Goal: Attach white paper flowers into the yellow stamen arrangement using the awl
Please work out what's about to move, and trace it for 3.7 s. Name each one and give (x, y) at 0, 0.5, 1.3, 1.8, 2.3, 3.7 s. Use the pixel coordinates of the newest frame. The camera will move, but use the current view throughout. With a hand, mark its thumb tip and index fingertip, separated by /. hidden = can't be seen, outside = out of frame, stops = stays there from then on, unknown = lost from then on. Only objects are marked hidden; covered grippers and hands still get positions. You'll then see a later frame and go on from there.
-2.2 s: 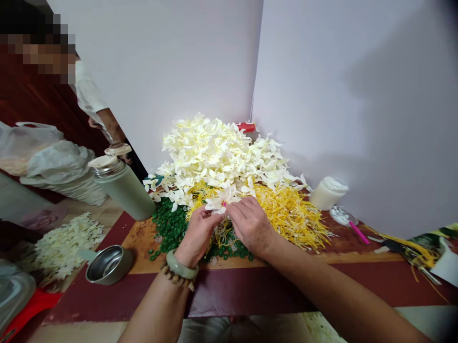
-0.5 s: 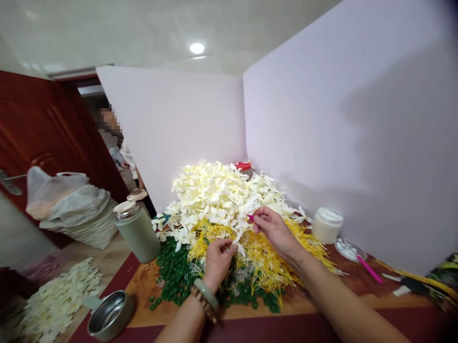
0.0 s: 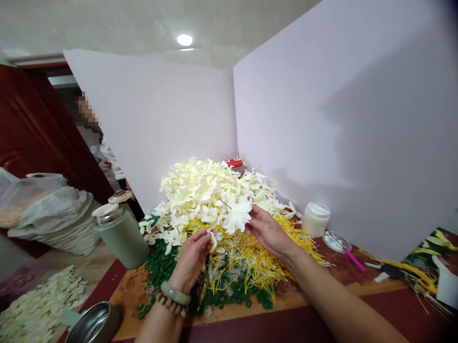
pink-handled awl: (247, 223) (246, 225) (245, 229) (246, 229) (244, 228) (238, 226)
layered white paper flower: (238, 215) (244, 210) (240, 215) (240, 215) (238, 216) (225, 232)
small green plastic cap: hidden hidden (163, 302) (155, 312) (148, 327) (198, 242)
left hand: (213, 233)/(213, 229) (215, 236)/(217, 228) (167, 302)/(162, 299) (158, 311)/(151, 309) (155, 325)/(148, 310) (199, 244)/(200, 236)
right hand: (244, 217)/(245, 215) (248, 214)/(250, 213) (245, 224)/(249, 220) (244, 226)/(246, 220) (242, 225)/(246, 222) (233, 227)/(231, 229)

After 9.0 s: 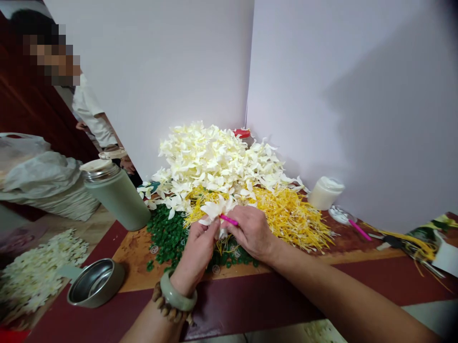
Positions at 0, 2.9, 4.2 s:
pink-handled awl: (229, 220) outside (243, 207)
right hand: (219, 223)/(225, 226) outside (244, 205)/(236, 208)

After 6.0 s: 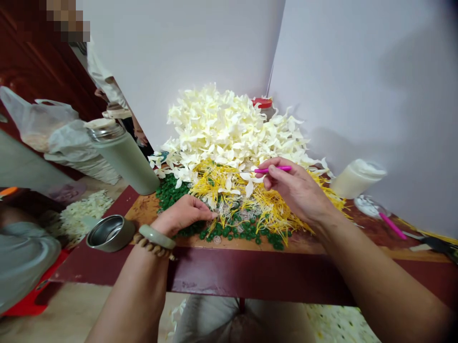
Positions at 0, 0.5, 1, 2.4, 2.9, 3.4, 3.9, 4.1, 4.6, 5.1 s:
pink-handled awl: (267, 171) (277, 167) (266, 172) (259, 188) (252, 190) (252, 190) (240, 193) (239, 194) (252, 184) (264, 175)
yellow stamen sprig: hidden (223, 214) (232, 191) (232, 189) (229, 189) (229, 188) (228, 189) (227, 189) (227, 188) (251, 171)
left hand: (221, 216)/(211, 223) (222, 221)/(219, 216) (230, 191)/(232, 195) (218, 187)/(218, 182) (213, 183)/(215, 182) (211, 183)/(216, 181) (212, 184)/(214, 186) (213, 184)/(215, 185) (216, 185)/(218, 185) (225, 190)/(225, 191)
right hand: (269, 167)/(261, 169) (278, 163)/(269, 166) (269, 171)/(257, 172) (254, 188)/(251, 189) (249, 191)/(243, 193) (249, 189)/(242, 192) (248, 199)/(238, 201) (249, 203)/(239, 206) (245, 207)/(239, 212) (261, 177)/(250, 164)

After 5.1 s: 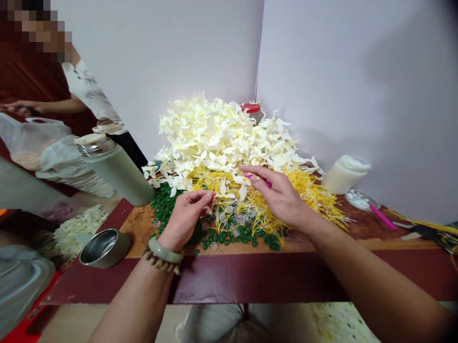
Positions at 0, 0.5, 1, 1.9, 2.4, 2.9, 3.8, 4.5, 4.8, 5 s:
pink-handled awl: (253, 177) (285, 146) (284, 152) (273, 161) (274, 165) hidden hidden (265, 167) (274, 162) (272, 167)
yellow stamen sprig: (240, 174) (277, 141) (273, 149) (263, 161) (258, 160) (246, 171) (224, 193) (254, 164) (261, 158) (257, 163)
white paper petal piece: hidden hidden hidden (179, 185) (216, 182) (209, 185) (215, 189) (251, 167) (259, 164) (254, 169)
left hand: (216, 194)/(218, 196) (220, 194)/(219, 202) (253, 182)/(247, 177) (177, 185)/(175, 187) (210, 178)/(211, 180) (211, 186)/(215, 185) (210, 187)/(215, 185) (228, 194)/(228, 189) (192, 180)/(195, 191) (174, 192)/(169, 192)
right hand: (250, 179)/(239, 168) (284, 149)/(276, 144) (283, 150)/(273, 145) (272, 157)/(264, 154) (268, 162)/(260, 157) unknown

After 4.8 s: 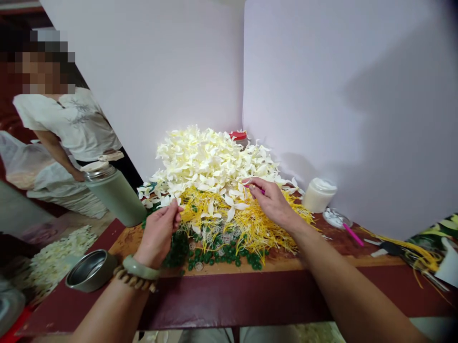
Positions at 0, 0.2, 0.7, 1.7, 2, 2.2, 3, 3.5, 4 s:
pink-handled awl: (252, 186) (250, 191) (244, 196) (224, 212) (227, 215) (213, 223) hidden hidden hidden
yellow stamen sprig: (242, 183) (238, 187) (232, 193) (215, 210) (209, 211) (201, 220) stops
white paper petal piece: (240, 188) (235, 192) (229, 199) (212, 214) (209, 215) (204, 217) (203, 216) stops
white paper petal piece: hidden hidden (170, 210) (190, 215) (188, 216) (190, 218) (187, 219) (192, 218) (191, 216)
left hand: (182, 202)/(184, 212) (166, 213)/(162, 213) (175, 206)/(172, 208) (197, 217)/(198, 215) (193, 215)/(194, 210) (196, 218)/(196, 211) (196, 220)/(197, 211) (199, 220)/(198, 210) (197, 216)/(196, 209)
right hand: (252, 187)/(243, 185) (248, 191)/(238, 188) (242, 197)/(232, 193) (224, 214)/(216, 212) (225, 216)/(212, 209) (216, 227)/(202, 222) (215, 227)/(203, 225) (214, 230)/(205, 226) (214, 229)/(204, 221)

